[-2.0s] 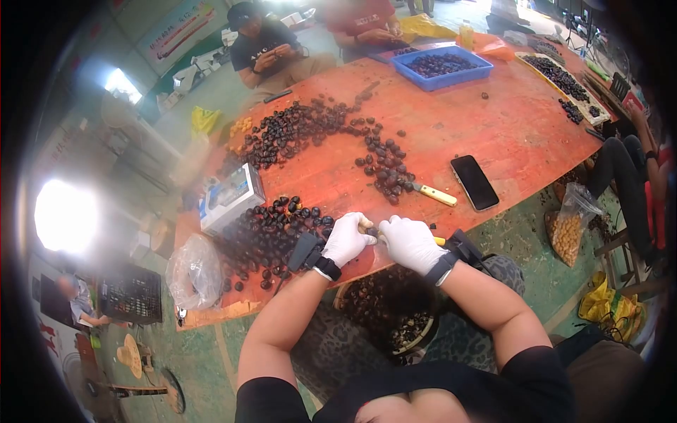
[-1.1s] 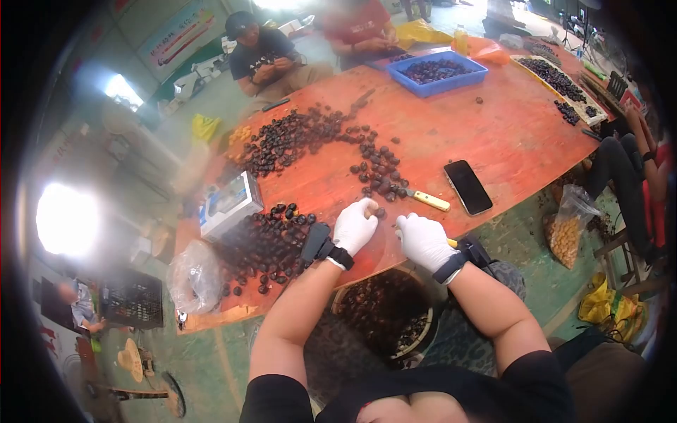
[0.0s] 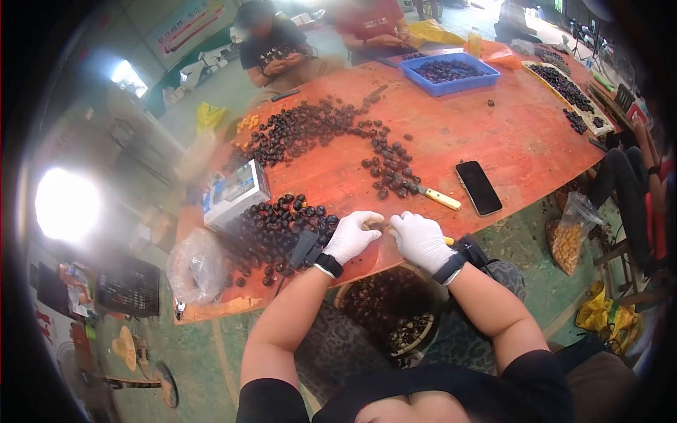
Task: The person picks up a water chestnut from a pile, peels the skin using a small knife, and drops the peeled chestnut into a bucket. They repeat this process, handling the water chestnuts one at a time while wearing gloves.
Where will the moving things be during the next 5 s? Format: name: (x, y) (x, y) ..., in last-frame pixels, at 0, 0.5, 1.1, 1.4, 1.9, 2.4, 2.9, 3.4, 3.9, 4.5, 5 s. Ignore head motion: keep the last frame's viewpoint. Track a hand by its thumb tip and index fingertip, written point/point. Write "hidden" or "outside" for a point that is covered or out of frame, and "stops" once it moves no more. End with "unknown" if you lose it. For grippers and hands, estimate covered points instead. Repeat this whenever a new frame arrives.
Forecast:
small knife with bright yellow handle: (447, 240) (444, 231) (447, 234) (459, 235) (460, 232) (449, 230) (450, 236) (458, 237) (454, 237) (443, 233) (442, 240)
dark water chestnut: hidden hidden hidden hidden (380, 212) (379, 227) (377, 227) hidden hidden hidden hidden
dark water chestnut: hidden hidden hidden hidden hidden hidden hidden (378, 184) (366, 209) (376, 228) (376, 228)
left hand: (376, 234)/(378, 221) (380, 237)/(377, 225) (380, 235)/(372, 226) (354, 224)/(352, 218) (381, 219)/(378, 206) (380, 235)/(377, 225) (378, 234)/(372, 227) (383, 190)/(374, 179) (370, 216)/(369, 206) (378, 236)/(378, 228) (380, 238)/(372, 229)
right hand: (394, 233)/(399, 227) (394, 233)/(393, 229) (399, 235)/(399, 230) (405, 231)/(409, 225) (407, 226)/(412, 220) (399, 232)/(400, 226) (402, 235)/(401, 228) (407, 228)/(410, 222) (401, 228)/(406, 222) (394, 234)/(395, 229) (390, 234)/(394, 228)

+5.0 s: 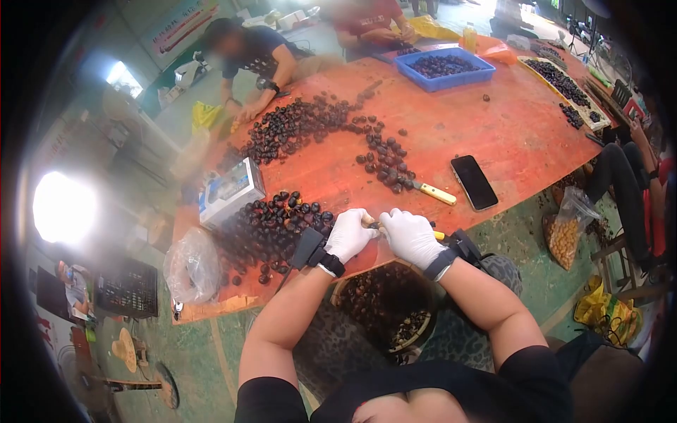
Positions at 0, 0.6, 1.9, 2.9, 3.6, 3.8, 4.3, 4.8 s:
small knife with bright yellow handle: (438, 235) (441, 236) (440, 235) (438, 235) (462, 235) (460, 236) (446, 226) (444, 218)
dark water chestnut: hidden hidden hidden hidden (391, 188) (381, 209) (376, 218) (374, 221)
left hand: (376, 234)/(368, 225) (367, 234)/(365, 224) (367, 231)/(369, 218) (371, 232)/(363, 224) (396, 193)/(389, 186) (379, 211)/(380, 203) (380, 225)/(377, 215) (377, 227)/(374, 217)
right hand: (385, 229)/(389, 224) (390, 232)/(394, 228) (386, 231)/(390, 225) (389, 231)/(389, 226) (413, 220)/(416, 215) (410, 222)/(414, 216) (395, 222)/(396, 218) (393, 223)/(393, 219)

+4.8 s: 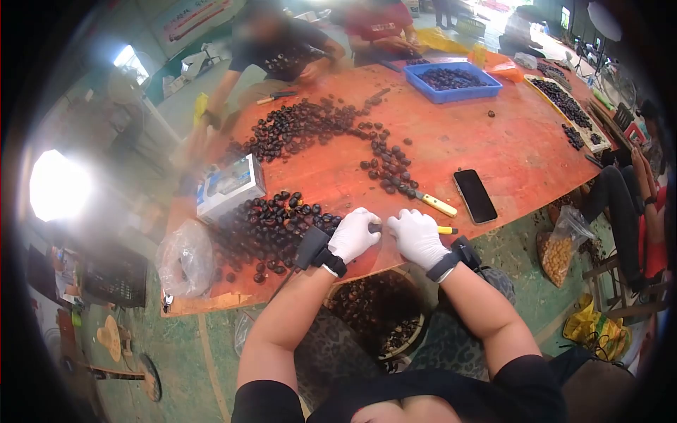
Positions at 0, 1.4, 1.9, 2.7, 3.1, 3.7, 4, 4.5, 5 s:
small knife with bright yellow handle: (444, 229) (461, 237) (441, 228) (448, 235) (455, 235) (471, 237) (474, 238) (466, 235) (463, 233)
dark water chestnut: hidden (383, 206) (377, 219) (378, 221) hidden hidden hidden hidden hidden
left hand: (377, 234)/(375, 224) (384, 211)/(383, 201) (378, 227)/(378, 217) (379, 227)/(375, 219) (366, 214)/(368, 205) (368, 218)/(373, 213) (368, 158)/(365, 152) (388, 136)/(384, 128) (396, 143)/(396, 134)
right hand: (394, 231)/(394, 227) (409, 225)/(415, 221) (391, 225)/(393, 220) (402, 231)/(403, 226) (407, 228)/(409, 223) (419, 228)/(425, 224) (419, 232)/(426, 227) (413, 233)/(417, 228) (411, 229)/(414, 222)

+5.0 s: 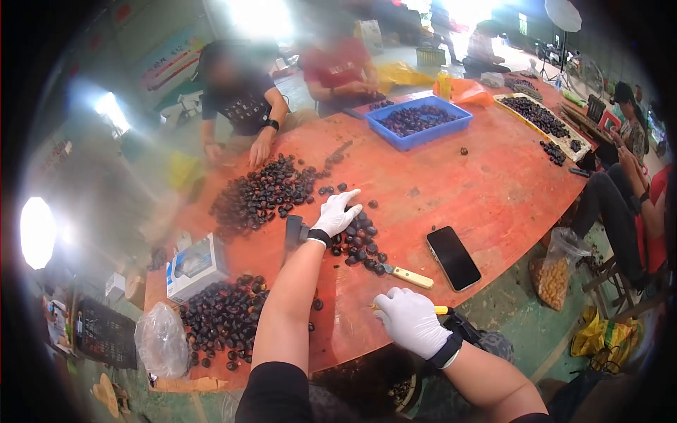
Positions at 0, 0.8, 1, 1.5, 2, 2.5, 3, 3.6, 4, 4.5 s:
small knife with bright yellow handle: (440, 310) (447, 306) (451, 302) (454, 299) (458, 302) (457, 307) (439, 322) (416, 318) (428, 316) (419, 325)
small pile of water chestnuts: (357, 238) (362, 245) (366, 251) (379, 263) (374, 266) stops
dark water chestnut: hidden hidden hidden hidden hidden (328, 268) (344, 315) stops
left hand: (360, 208)/(359, 196) (368, 221)/(373, 216) (371, 229)/(376, 224) (376, 236)/(384, 232) (324, 256)/(330, 247) (329, 277)/(329, 264) (348, 323)/(349, 308) (348, 324)/(344, 310) (349, 325)/(342, 311) (354, 323)/(342, 313)
right hand: (380, 314)/(382, 307) (386, 307)/(391, 301) (392, 299)/(394, 292) (399, 299)/(399, 290) (400, 301)/(402, 292) (400, 305)/(404, 298) (376, 324)/(380, 317) (359, 324)/(361, 318) (373, 321)/(372, 316) (362, 326)/(362, 319)

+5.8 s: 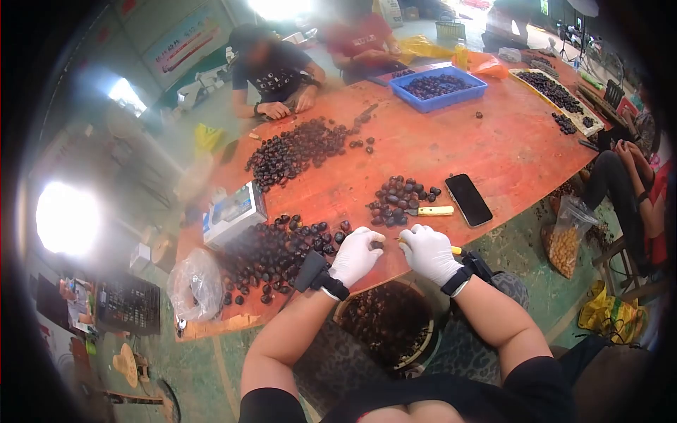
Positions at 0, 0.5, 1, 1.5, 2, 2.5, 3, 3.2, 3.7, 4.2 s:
dark water chestnut: hidden hidden hidden hidden (379, 221) (381, 244) (381, 247) (381, 246) hidden hidden
left hand: (379, 252)/(379, 242) (379, 259)/(376, 248) (380, 259)/(372, 249) (363, 251)/(358, 241) (380, 229)/(378, 223) (382, 251)/(381, 242) (384, 255)/(376, 245) (384, 254)/(376, 245) (374, 222)/(371, 212) (381, 239)/(382, 227)

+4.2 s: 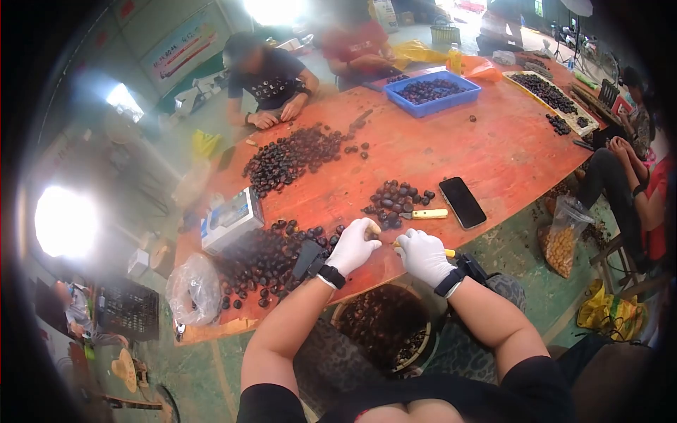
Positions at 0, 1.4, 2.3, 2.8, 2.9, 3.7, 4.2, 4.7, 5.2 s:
small knife with bright yellow handle: (450, 253) (441, 255) (453, 251) (440, 252) (438, 251) (443, 256) (452, 252) (451, 251) (436, 245)
dark water chestnut: hidden hidden (370, 225) (376, 245) (375, 246) (378, 247) hidden hidden hidden
dark water chestnut: hidden hidden hidden hidden hidden hidden (384, 224) (376, 240) (373, 240)
left hand: (376, 243)/(377, 230) (380, 253)/(372, 243) (373, 233)/(373, 221) (375, 252)/(376, 243) (376, 253)/(377, 243) (379, 254)/(372, 245) (385, 234)/(380, 219) (377, 245)/(378, 237) (371, 247)/(374, 235)
right hand: (399, 251)/(402, 246) (392, 252)/(394, 246) (401, 248)/(405, 241) (387, 251)/(390, 244) (388, 251)/(390, 246) (394, 255)/(396, 251) (404, 249)/(407, 246) (398, 247)/(403, 241) (385, 246)/(389, 241)

